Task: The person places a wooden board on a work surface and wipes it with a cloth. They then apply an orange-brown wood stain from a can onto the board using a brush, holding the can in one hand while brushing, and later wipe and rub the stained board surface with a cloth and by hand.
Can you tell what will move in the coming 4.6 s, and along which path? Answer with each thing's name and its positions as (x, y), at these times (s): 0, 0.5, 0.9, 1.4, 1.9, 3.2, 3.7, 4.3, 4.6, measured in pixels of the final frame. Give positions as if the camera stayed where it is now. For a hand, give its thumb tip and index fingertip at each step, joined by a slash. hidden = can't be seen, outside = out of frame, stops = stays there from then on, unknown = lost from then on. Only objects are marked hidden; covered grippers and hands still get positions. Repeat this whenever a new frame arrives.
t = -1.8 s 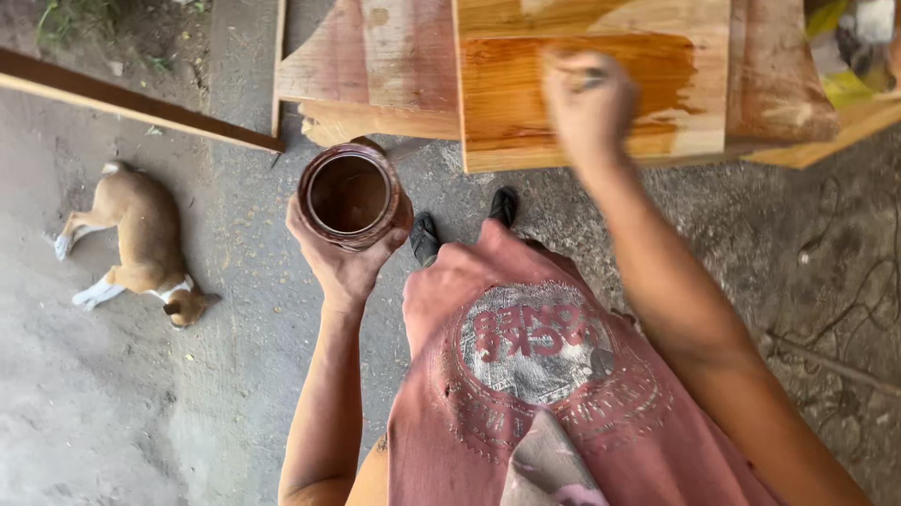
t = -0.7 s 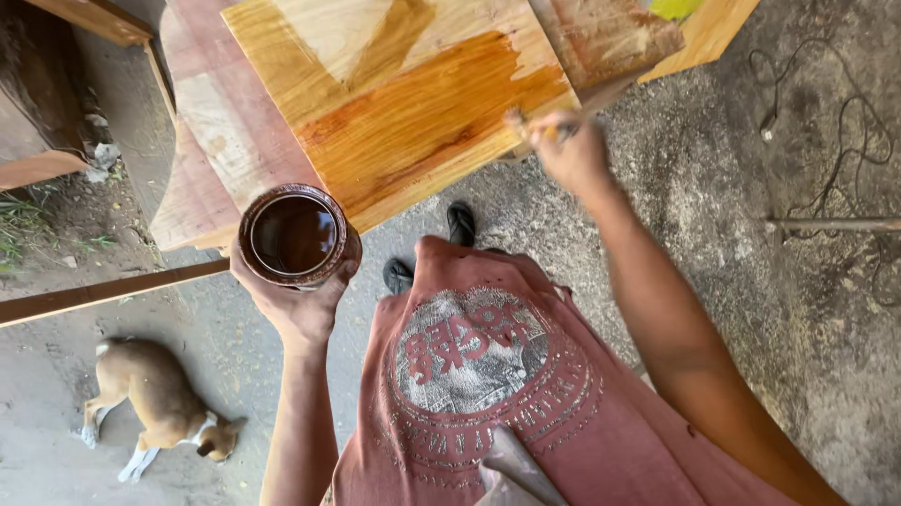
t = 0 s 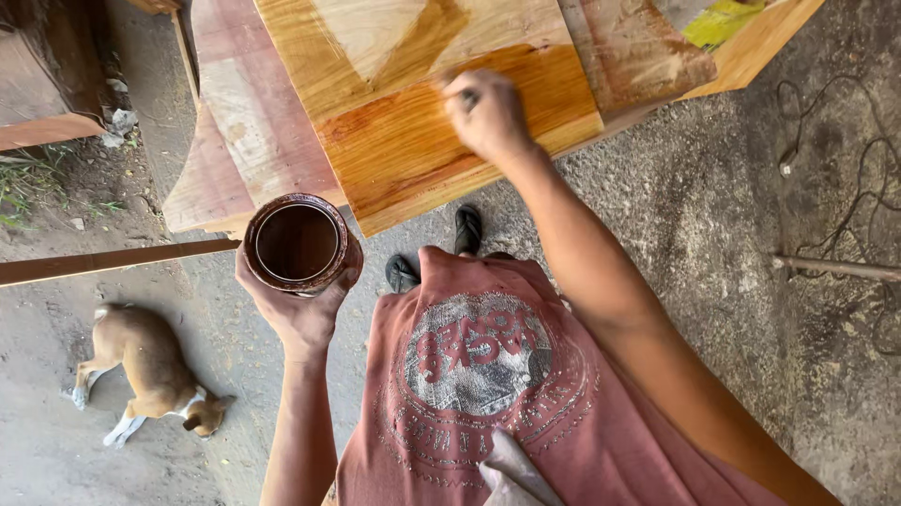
can of wood stain: (298, 245) (293, 244) (287, 250) (273, 262) (266, 251) (265, 169) (265, 168) (254, 169) (250, 170)
orange-handled paintbrush: (462, 96) (374, 89) (488, 4) (372, 215) (432, 7) outside outside outside outside
left hand: (356, 272)/(252, 236) (349, 260)/(241, 241) (343, 259)/(239, 253) (327, 272)/(230, 267) (322, 261)/(218, 256) (314, 195)/(209, 166) (315, 190)/(214, 164) (310, 189)/(207, 165) (305, 187)/(206, 164)
right hand: (470, 71)/(471, 78) (364, 66)/(360, 68) (457, 4)/(465, 22) (381, 214)/(372, 211) outside outside outside outside outside

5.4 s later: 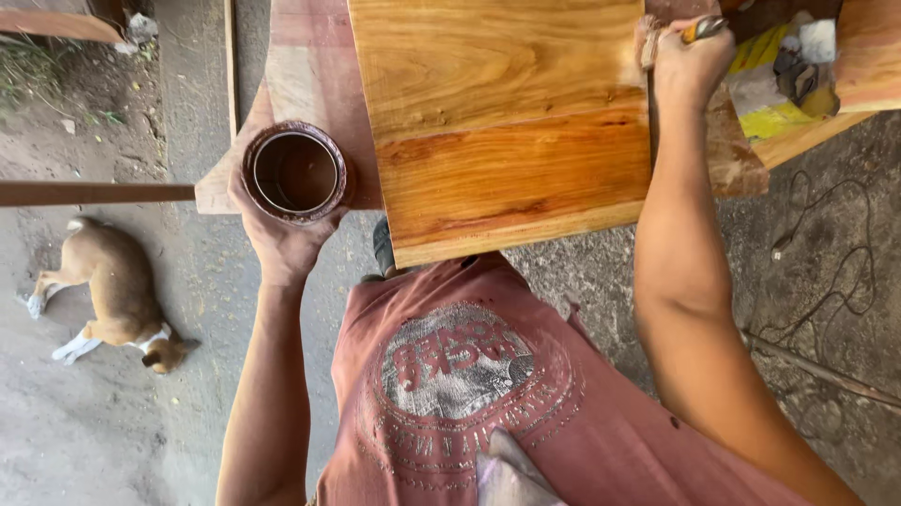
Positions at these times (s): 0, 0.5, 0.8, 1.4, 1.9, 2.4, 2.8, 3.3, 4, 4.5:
can of wood stain: (297, 171) (296, 170) (295, 174) (299, 170) (296, 170) (301, 167) (303, 169) (301, 170) (278, 112) (265, 121)
orange-handled paintbrush: (679, 35) (654, 110) (664, 112) (680, 115) (656, 206) (520, 261) (480, 207) (456, 156) (420, 84) (627, 177)
left hand: (349, 204)/(252, 153) (350, 209)/(249, 154) (347, 204)/(252, 154) (351, 211)/(253, 154) (344, 207)/(247, 152) (352, 211)/(244, 151) (356, 210)/(250, 145) (361, 202)/(254, 157) (344, 153)/(223, 113) (410, 211)/(414, 218)
right hand: (645, 33)/(639, 32) (657, 77)/(657, 72) unknown

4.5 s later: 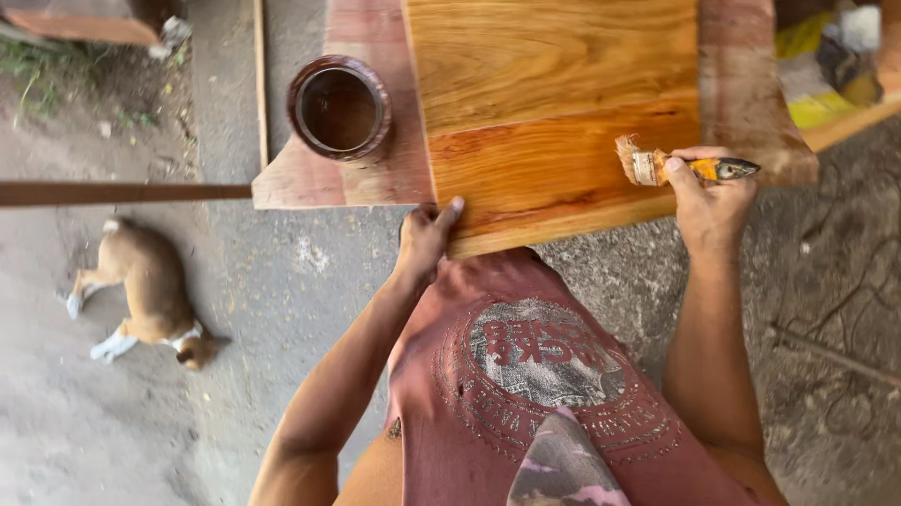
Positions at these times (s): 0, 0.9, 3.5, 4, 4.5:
orange-handled paintbrush: (679, 167) (886, 199) (285, 77) (287, 115) (287, 115)
stained wooden board: (556, 112) outside outside outside outside
left hand: (453, 206)/(455, 214) outside outside outside outside
right hand: (673, 163)/(681, 154) outside (333, 139)/(313, 131) (620, 191)/(613, 170) (836, 308)/(845, 295)

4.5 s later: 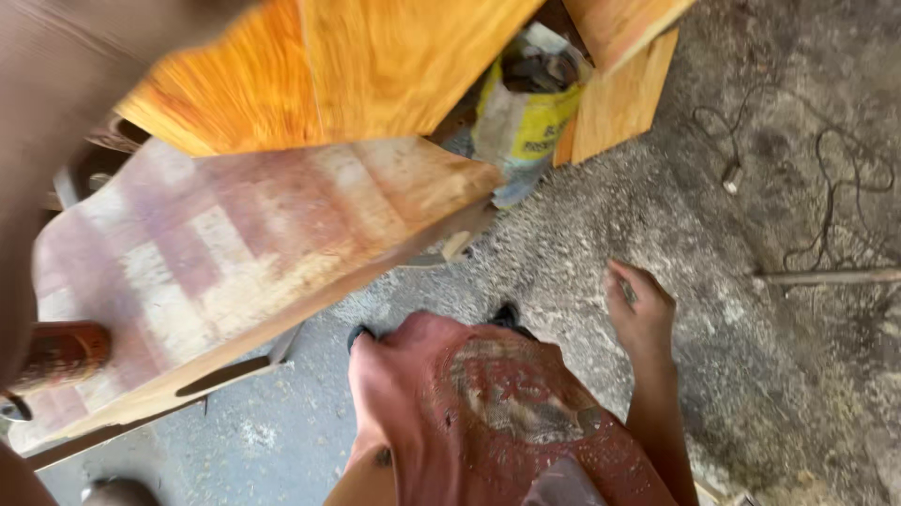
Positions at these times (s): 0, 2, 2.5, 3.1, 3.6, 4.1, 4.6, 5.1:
stained wooden board: (338, 70) outside outside outside hidden hidden hidden hidden
wooden board with pink filler patches: (622, 25) (622, 25) outside outside (595, 65) (377, 153) (291, 177) (308, 138)
left hand: (221, 80)/(215, 49) outside (562, 161)/(536, 159) (631, 175)/(602, 173) (602, 310)/(568, 315) (550, 354)/(519, 365) (434, 358)/(402, 367) outside
right hand: (609, 282)/(612, 264) (775, 39)/(772, 32) outside outside (807, 52)/(810, 7) (523, 113)/(479, 110) (368, 141)/(389, 135) (266, 431)/(231, 429)

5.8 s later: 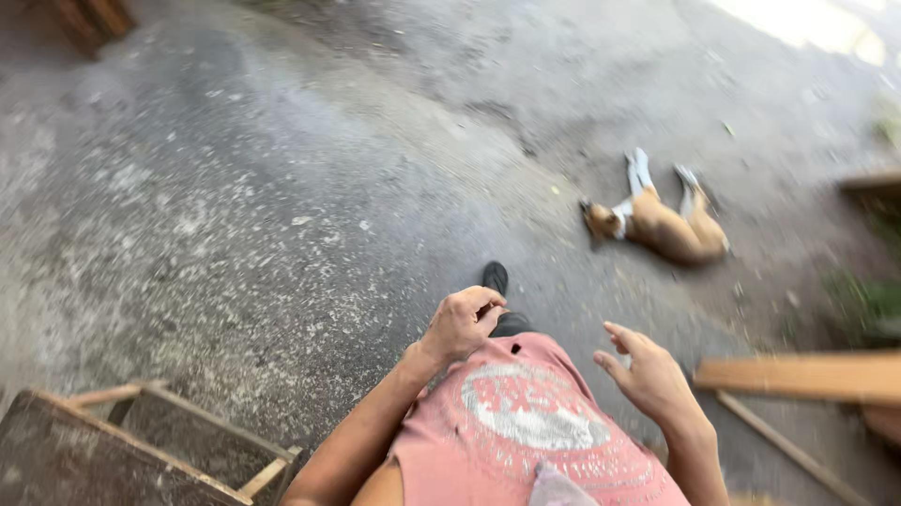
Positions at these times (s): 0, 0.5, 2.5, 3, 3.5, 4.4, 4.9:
left hand: (500, 307)/(495, 303) (405, 130)/(405, 137) unknown
right hand: (597, 355)/(608, 322) (481, 16)/outside outside outside unknown

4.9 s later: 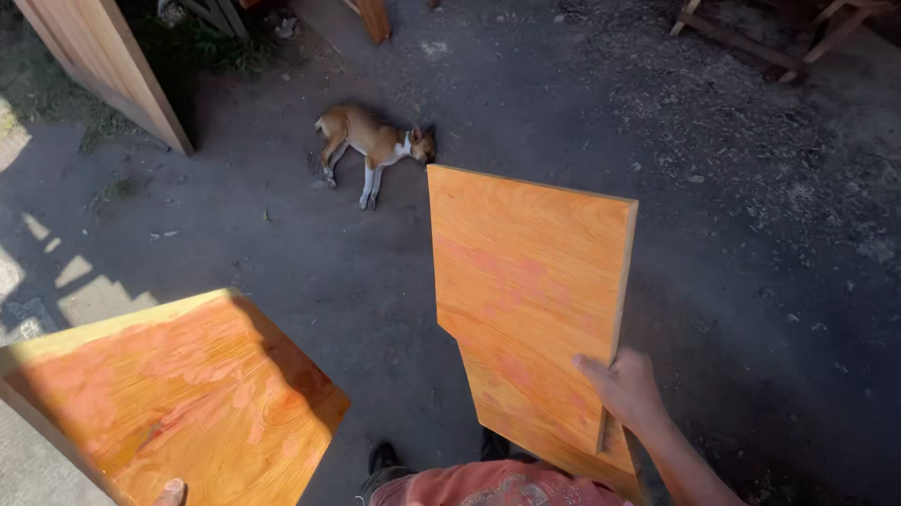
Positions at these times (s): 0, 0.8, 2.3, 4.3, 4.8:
pair of wooden boards with filler patches: (535, 309) (727, 284) outside hidden outside
wooden board with reddish filler patches: (176, 408) (435, 85) outside outside outside
left hand: (192, 441)/(187, 440) (431, 52)/(414, 53) outside outside outside
right hand: (579, 356)/(588, 358) (729, 272)/(745, 291) outside unknown

